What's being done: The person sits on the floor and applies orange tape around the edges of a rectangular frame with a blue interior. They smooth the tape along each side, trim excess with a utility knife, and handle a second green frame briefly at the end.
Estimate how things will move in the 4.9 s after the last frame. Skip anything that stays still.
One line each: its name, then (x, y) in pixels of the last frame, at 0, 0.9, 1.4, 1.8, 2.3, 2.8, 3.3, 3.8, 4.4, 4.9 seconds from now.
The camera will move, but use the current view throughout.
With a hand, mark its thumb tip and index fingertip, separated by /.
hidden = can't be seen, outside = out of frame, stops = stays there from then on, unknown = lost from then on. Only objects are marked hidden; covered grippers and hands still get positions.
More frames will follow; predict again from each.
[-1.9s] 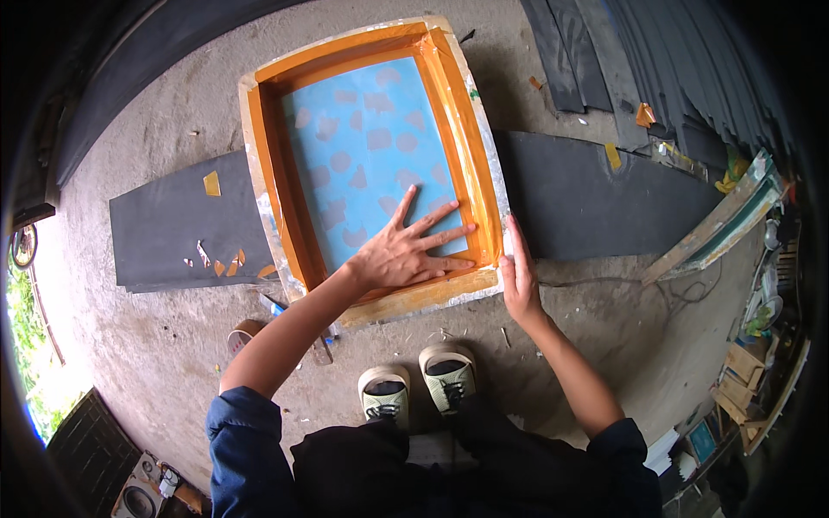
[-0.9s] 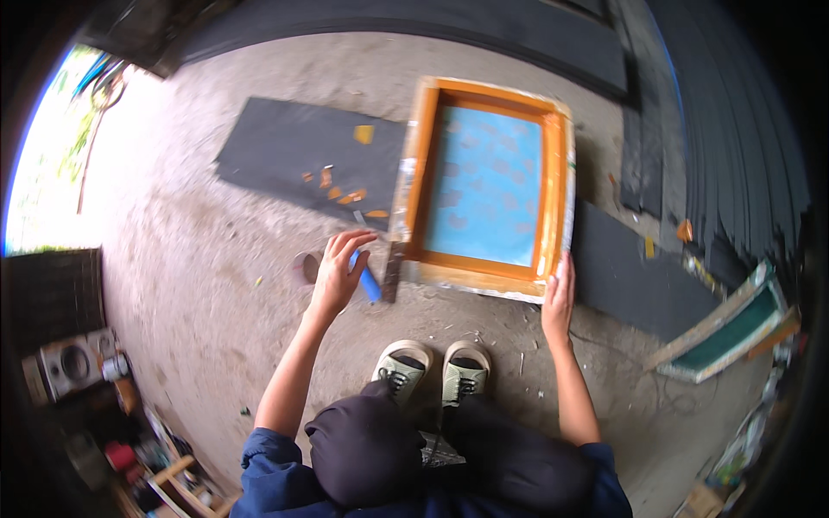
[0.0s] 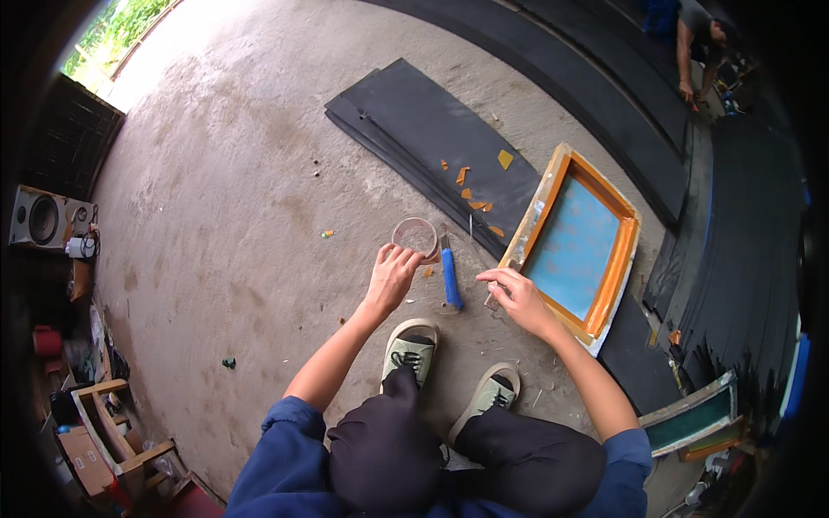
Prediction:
roll of orange tape: (414, 238) (676, 297) (631, 301) (589, 308) (458, 233) (442, 242) (448, 240) (458, 241) (461, 241) (453, 248)
strip of orange tape: hidden hidden (671, 309) (615, 312) (533, 298) (527, 303) stops
left hand: (418, 265)/(426, 254) (636, 347)/(658, 335) (640, 317)/(624, 292) (608, 309)/(577, 289) (482, 231)/(452, 221) (465, 236)/(436, 227) (472, 236)/(441, 227) (481, 236)/(450, 228) (483, 237)/(452, 228) (477, 242)/(450, 232)
right hand: (494, 287)/(486, 276) (685, 333)/(671, 310) (685, 317)/(675, 314) (626, 308)/(620, 312) (585, 341)/(581, 343) (584, 343)/(581, 342) (579, 335)/(576, 337) (582, 332)/(574, 340) stops

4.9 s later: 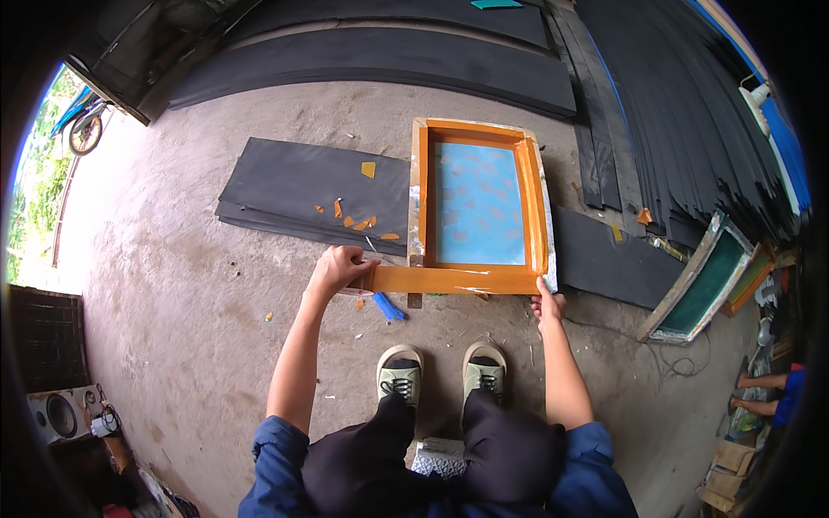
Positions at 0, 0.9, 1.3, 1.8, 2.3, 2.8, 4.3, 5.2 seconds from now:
roll of orange tape: (359, 277) (381, 281) (405, 284) (405, 284) (405, 284) (419, 273) (321, 288) (338, 300)
blue utility knife: (387, 306) (387, 306) (387, 306) (371, 294) (447, 300) (433, 310) (424, 271) (389, 317)
strip of orange tape: (456, 280) (481, 280) stops
left hand: (375, 261)/(349, 266) (388, 266)/(369, 271) (322, 313)/(320, 313) (310, 346)/(313, 346) (378, 270)/(374, 268) (425, 272)/(414, 267) (332, 311)/(324, 303) (385, 268)/(385, 261)
right hand: (537, 276)/(538, 291) (564, 268)/(574, 278) (408, 328)/(411, 323) (375, 301)/(375, 285) (437, 287)/(442, 288) (428, 297)/(438, 298) (408, 274)/(425, 267) (572, 255)/(566, 248)

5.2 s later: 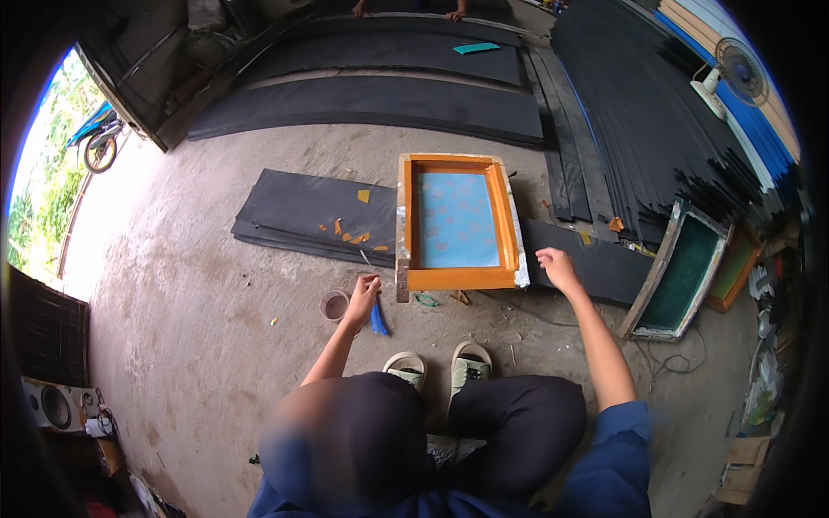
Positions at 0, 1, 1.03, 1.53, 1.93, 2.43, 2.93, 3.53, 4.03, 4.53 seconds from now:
strip of orange tape: (460, 278) (456, 295) (455, 296) (462, 296) (482, 259) (499, 250) (479, 258) (459, 283) stops
left hand: (377, 277)/(379, 273) (402, 286)/(402, 273) (406, 288)/(408, 276) (411, 290)/(407, 285) (407, 261)/(402, 249) (405, 235)/(395, 225) (407, 242)/(401, 241) (407, 269)/(405, 269) (407, 278)/(404, 277) (407, 283)/(405, 282)
right hand: (540, 260)/(535, 255) (507, 295)/(505, 284) (505, 296)/(503, 288) (512, 296)/(514, 294) (552, 269)/(557, 254) (582, 249)/(586, 242) (553, 252)/(555, 251) (514, 276)/(516, 279) stops

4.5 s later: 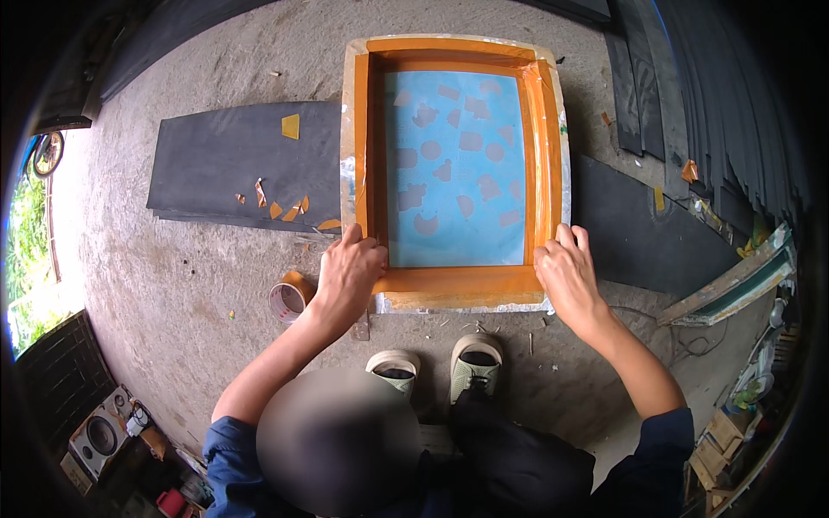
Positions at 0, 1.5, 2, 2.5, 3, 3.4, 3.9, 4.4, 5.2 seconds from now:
left hand: (379, 270)/(375, 269) (376, 275)/(376, 274) (373, 268)/(381, 249) (477, 267)/(479, 258) (517, 283)/(522, 255) (537, 339)/(541, 276) (529, 278)/(525, 242) (531, 277)/(525, 251) (493, 260)/(529, 273)
right hand: (548, 266)/(545, 261) (536, 270)/(536, 270) (543, 260)/(535, 246) (569, 276)/(573, 258) (561, 281)/(563, 257) (562, 277)/(561, 255) (559, 277)/(567, 256) (538, 296)/(537, 293) (565, 288)/(562, 281)

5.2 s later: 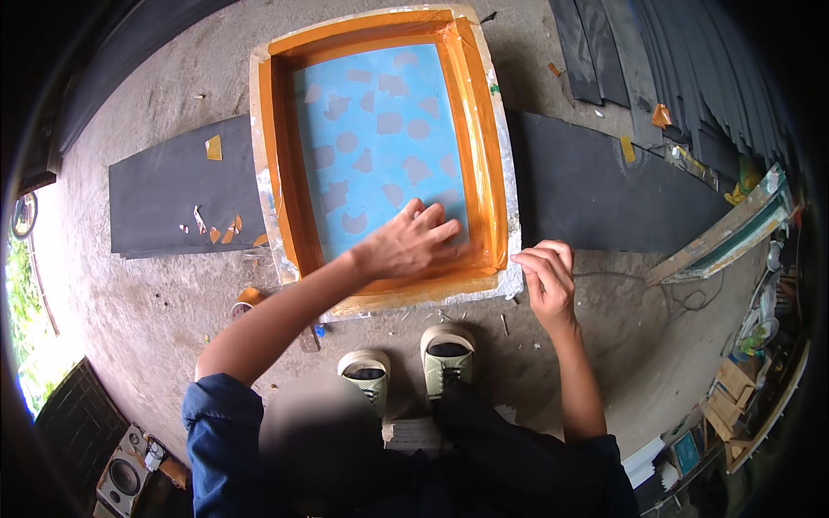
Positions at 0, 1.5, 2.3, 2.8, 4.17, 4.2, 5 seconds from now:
left hand: (439, 243)/(482, 252) (317, 318)/(300, 281) (302, 287)/(297, 260) (306, 286)/(300, 260) (338, 314)/(347, 283) (336, 312)/(345, 283) (353, 329)/(337, 289)
right hand: (524, 263)/(518, 257) (316, 315)/(337, 293) (332, 302)/(325, 291) (342, 310)/(324, 293) (387, 308)/(369, 278) (389, 307)/(368, 278) (429, 322)/(441, 280)

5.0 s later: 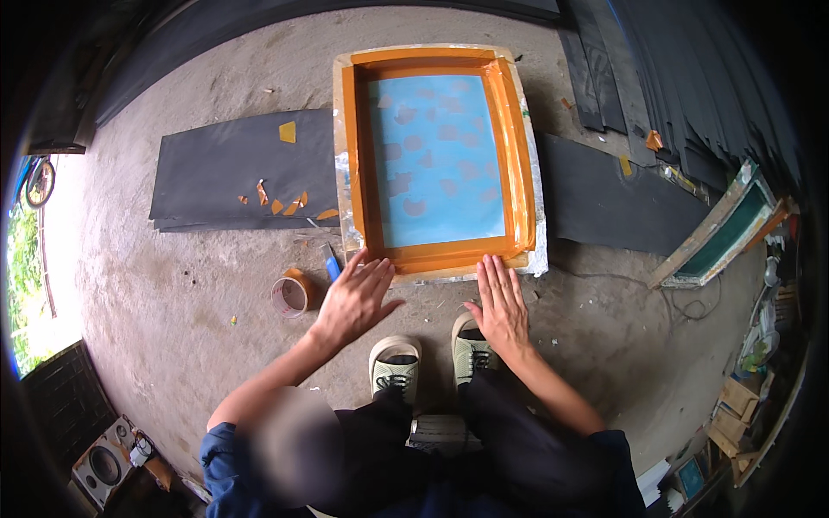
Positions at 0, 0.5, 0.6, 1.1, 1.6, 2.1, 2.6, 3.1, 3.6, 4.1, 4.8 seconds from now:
left hand: (400, 303)/(390, 266) (501, 250)/(511, 249) (506, 256)/(513, 252) (499, 251)/(510, 233) (502, 274)/(517, 256) (496, 310)/(526, 261) (513, 260)/(516, 239) (413, 296)/(413, 259) (420, 317)/(393, 269) (366, 284)/(345, 263) (443, 283)/(447, 262)
right hand: (465, 305)/(480, 263) (520, 294)/(526, 271) (539, 281)/(540, 265) (519, 253)/(520, 249) (524, 264)/(523, 256) (534, 254)/(543, 240) (521, 253)/(536, 244) (532, 248)/(548, 234) (436, 289)/(436, 253) (439, 291)/(449, 255) (524, 269)/(529, 243)

